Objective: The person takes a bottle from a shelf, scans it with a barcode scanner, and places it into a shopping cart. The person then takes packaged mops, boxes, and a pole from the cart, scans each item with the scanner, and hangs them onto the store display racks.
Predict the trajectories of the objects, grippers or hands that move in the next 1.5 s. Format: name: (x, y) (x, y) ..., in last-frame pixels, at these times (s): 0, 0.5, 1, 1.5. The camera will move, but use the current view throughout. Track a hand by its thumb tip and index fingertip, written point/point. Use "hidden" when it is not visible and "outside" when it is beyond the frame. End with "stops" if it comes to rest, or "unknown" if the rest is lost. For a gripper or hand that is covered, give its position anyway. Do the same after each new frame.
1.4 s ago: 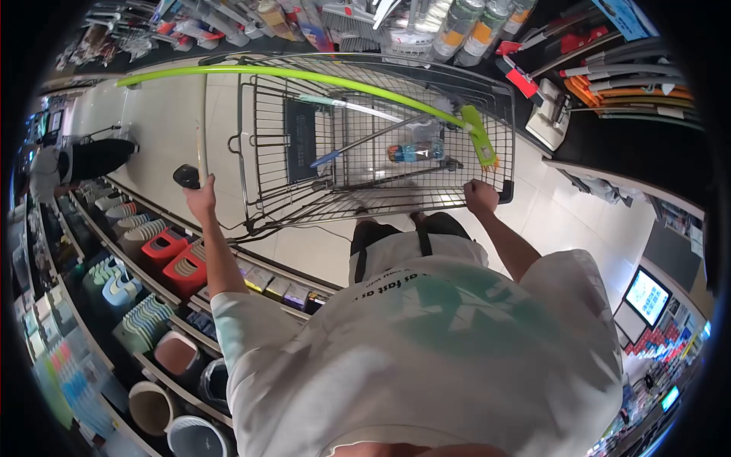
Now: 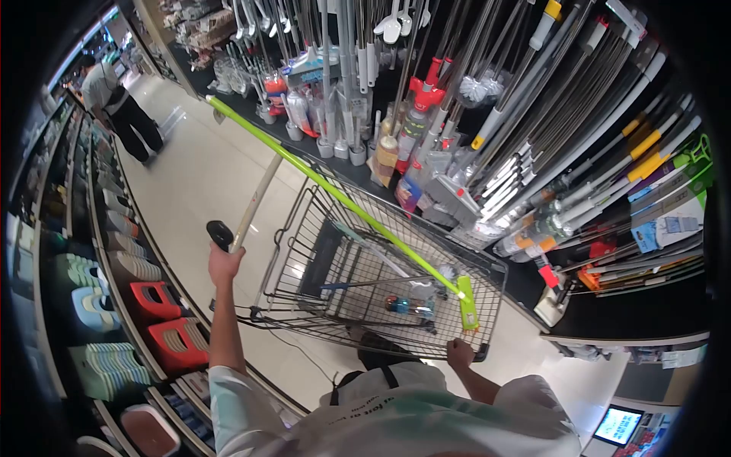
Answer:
wire shopping cart: (383, 274) (341, 238) (299, 209) (268, 191)
black barcode scanner: (219, 234) (202, 192) (176, 181) (165, 160)
left hand: (243, 251)/(219, 246) (220, 207)/(201, 203) (190, 193)/(175, 190) (176, 171)/(164, 168)
right hand: (450, 342)/(452, 347) (416, 314)/(419, 321) (377, 292)/(382, 300) (337, 270)/(341, 278)

